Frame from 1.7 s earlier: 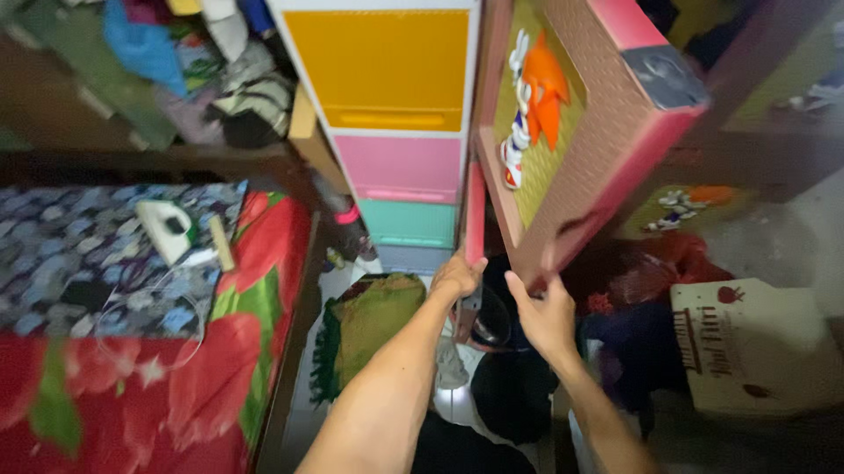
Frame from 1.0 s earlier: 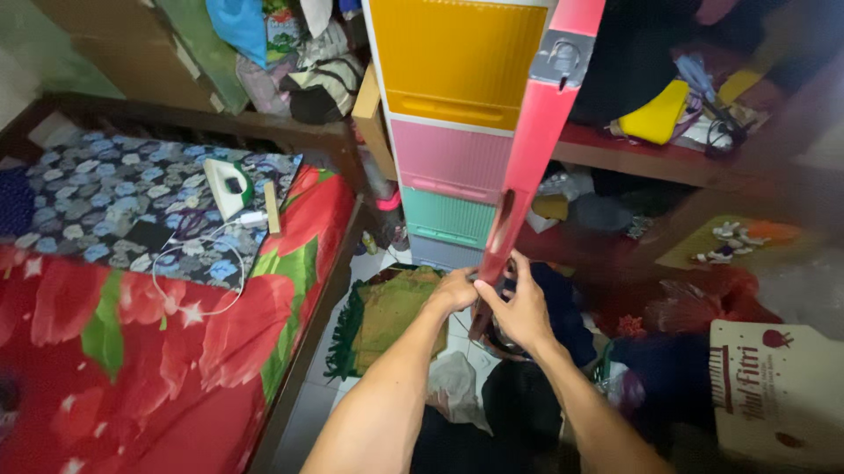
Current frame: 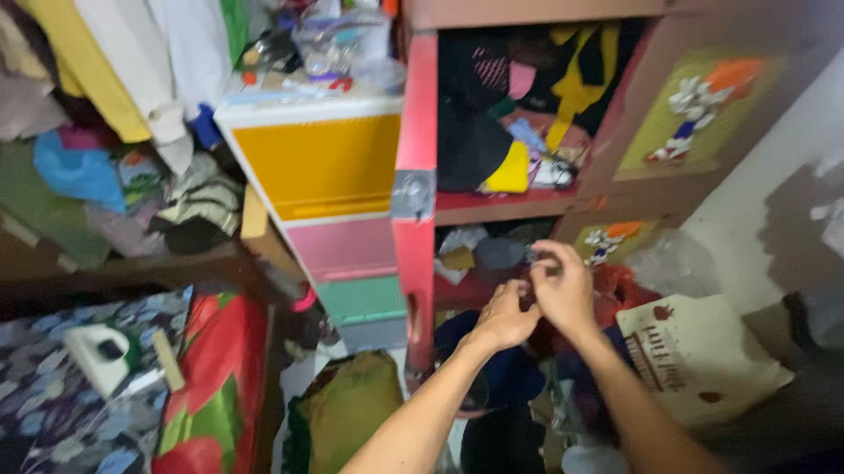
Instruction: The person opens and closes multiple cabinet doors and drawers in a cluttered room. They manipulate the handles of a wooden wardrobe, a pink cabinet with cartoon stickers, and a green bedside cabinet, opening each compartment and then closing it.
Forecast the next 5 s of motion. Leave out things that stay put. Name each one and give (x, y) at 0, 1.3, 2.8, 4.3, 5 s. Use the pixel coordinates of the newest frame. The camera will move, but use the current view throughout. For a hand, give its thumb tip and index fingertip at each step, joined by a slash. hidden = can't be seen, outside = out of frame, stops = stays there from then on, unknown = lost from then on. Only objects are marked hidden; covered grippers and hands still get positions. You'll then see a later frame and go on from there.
pink cabinet door with cartoon panel: (699, 112) (809, 93) outside stops
left hand: (542, 305)/(525, 288) (700, 157)/(674, 128) outside outside unknown
right hand: (539, 266)/(536, 246) (682, 159)/(683, 141) outside outside outside

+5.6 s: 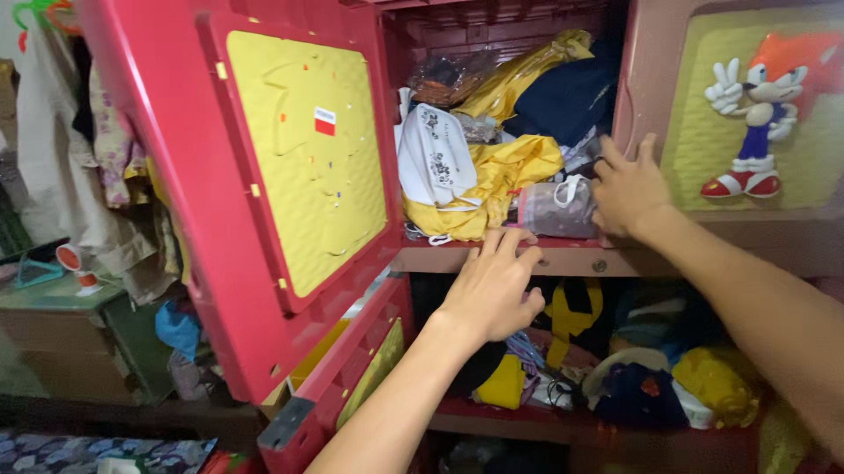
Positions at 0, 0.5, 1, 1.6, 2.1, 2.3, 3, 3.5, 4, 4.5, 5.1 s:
pink cabinet door with cartoon panel: (745, 118) outside outside hidden hidden hidden hidden hidden hidden hidden hidden
yellow ribbed flap door: (320, 353) (320, 353) (320, 353) (320, 353) (320, 353) (320, 353) (353, 348) (348, 350) (304, 361) (305, 334) (339, 330)
left hand: (536, 297)/(535, 254) (686, 321)/(681, 239) outside outside outside outside (226, 436)/(233, 411) (244, 428)/(252, 403) (260, 364)/(271, 369) (247, 352)/(271, 356) (267, 398)/(273, 398)
right hand: (598, 220)/(606, 185) (707, 269)/(723, 242) outside outside outside (180, 464)/(192, 450) (311, 407)/(331, 383) (306, 402)/(321, 383) (252, 428)/(273, 411) (262, 355)/(276, 343) (294, 408)/(306, 395)

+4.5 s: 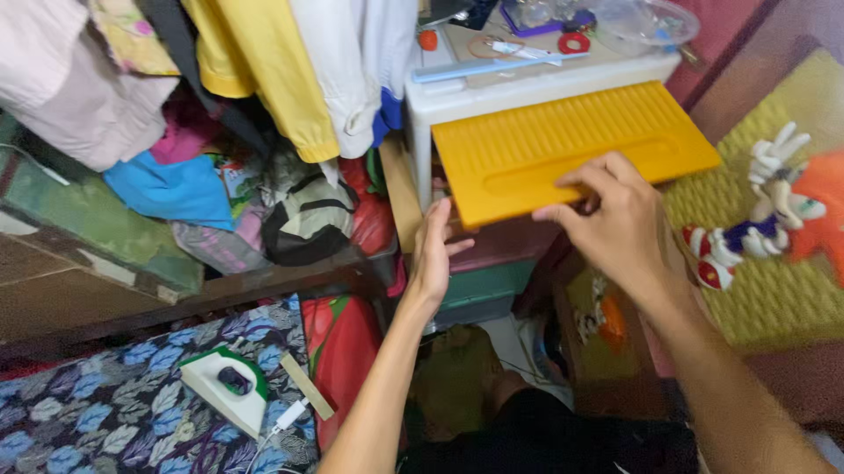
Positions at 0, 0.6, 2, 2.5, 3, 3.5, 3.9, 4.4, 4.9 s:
yellow ribbed flap door: (570, 151) (514, 129) (514, 129) (514, 129) hidden hidden hidden hidden hidden
pink ribbed flap door: (508, 244) (508, 244) (519, 267) (519, 236) (497, 226) (497, 226) hidden hidden hidden
left hand: (440, 208)/(460, 201) (444, 255)/(436, 250) (458, 320)/(437, 309) (452, 321)/(438, 320) (438, 355)/(425, 349) (440, 351)/(431, 347) (450, 346)/(442, 342) (461, 365)/(452, 360) (455, 357)/(443, 359)
right hand: (539, 212)/(565, 184) (483, 254)/(492, 235) (508, 345)/(519, 319) (500, 274)/(513, 254) (484, 298)/(491, 294) (476, 342)/(477, 325) (474, 324)/(472, 298) (477, 323)/(470, 295) (492, 359)/(493, 340)

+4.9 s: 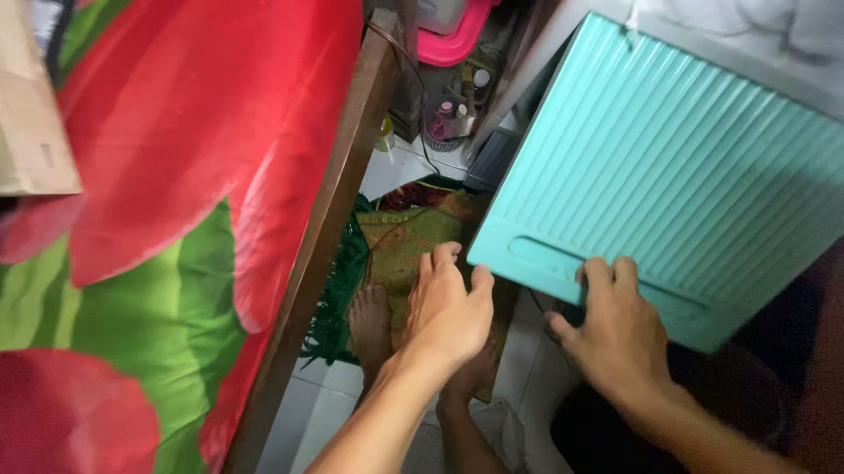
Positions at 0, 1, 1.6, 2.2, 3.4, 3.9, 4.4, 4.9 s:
teal ribbed flap door: (659, 184) (676, 79) (676, 79) (676, 79) (676, 79) (676, 79) hidden hidden
grey-blue ribbed flap door: (492, 158) (492, 158) (558, 176) (556, 177) (557, 203) (560, 178) hidden hidden
left hand: (481, 265)/(451, 247) (503, 277)/(483, 264) (463, 269)/(456, 252) (437, 287)/(436, 254) (432, 261)/(422, 226) (426, 235)/(418, 201) outside unknown
right hand: (553, 319)/(588, 284) (595, 216)/(628, 165) (516, 236)/(527, 206) (512, 246)/(512, 209) (507, 259)/(529, 256) (515, 224)/(532, 197) (251, 37)/(272, 26) unknown

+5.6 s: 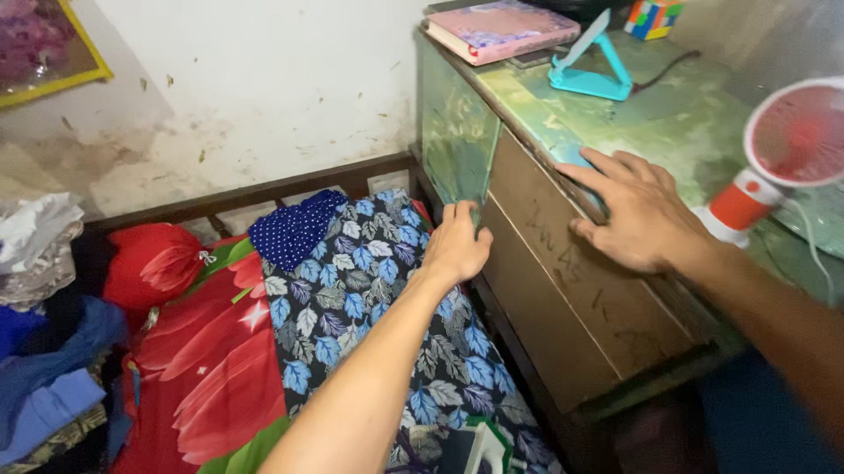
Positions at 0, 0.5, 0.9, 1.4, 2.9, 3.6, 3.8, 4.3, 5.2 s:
brown cardboard-covered cabinet door: (567, 270) (565, 275) (550, 274) (519, 333) (517, 435) stops
green cabinet door with white inside: (455, 125) (455, 125) (455, 125) (455, 125) (455, 125) (455, 106) (458, 115) (390, 126) (369, 110)
left hand: (483, 232)/(468, 205) (499, 204)/(484, 191) (472, 200)/(464, 198) (358, 263)/(368, 261) (449, 265)/(440, 233) (515, 160)/(480, 107) (512, 138)/(485, 106) (358, 125)/(318, 131) (338, 122)/(307, 97)
right hand: (573, 227)/(560, 164) (575, 224)/(562, 165) (567, 215)/(562, 163) (572, 233)/(564, 168) (555, 216)/(575, 163) (520, 149)/(549, 151) stops

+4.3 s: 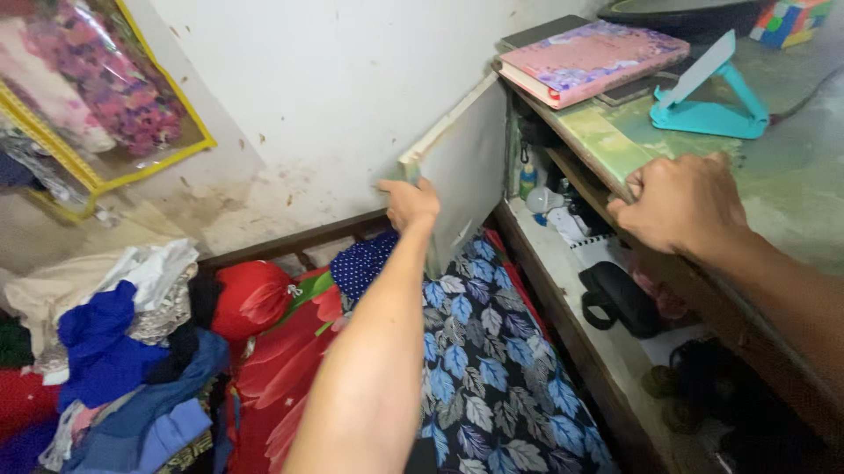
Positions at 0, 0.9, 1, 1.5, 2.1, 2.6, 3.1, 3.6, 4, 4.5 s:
green cabinet door with white inside: (459, 171) (437, 155) (440, 155) (436, 172) (436, 172) hidden hidden hidden hidden hidden
left hand: (426, 178)/(387, 186) (406, 174)/(376, 150) (417, 183)/(392, 152) (452, 361)/(443, 325) outside unknown
right hand: (613, 210)/(645, 207) (612, 213)/(645, 211) (613, 211)/(646, 213) (613, 217)/(646, 214) outside unknown

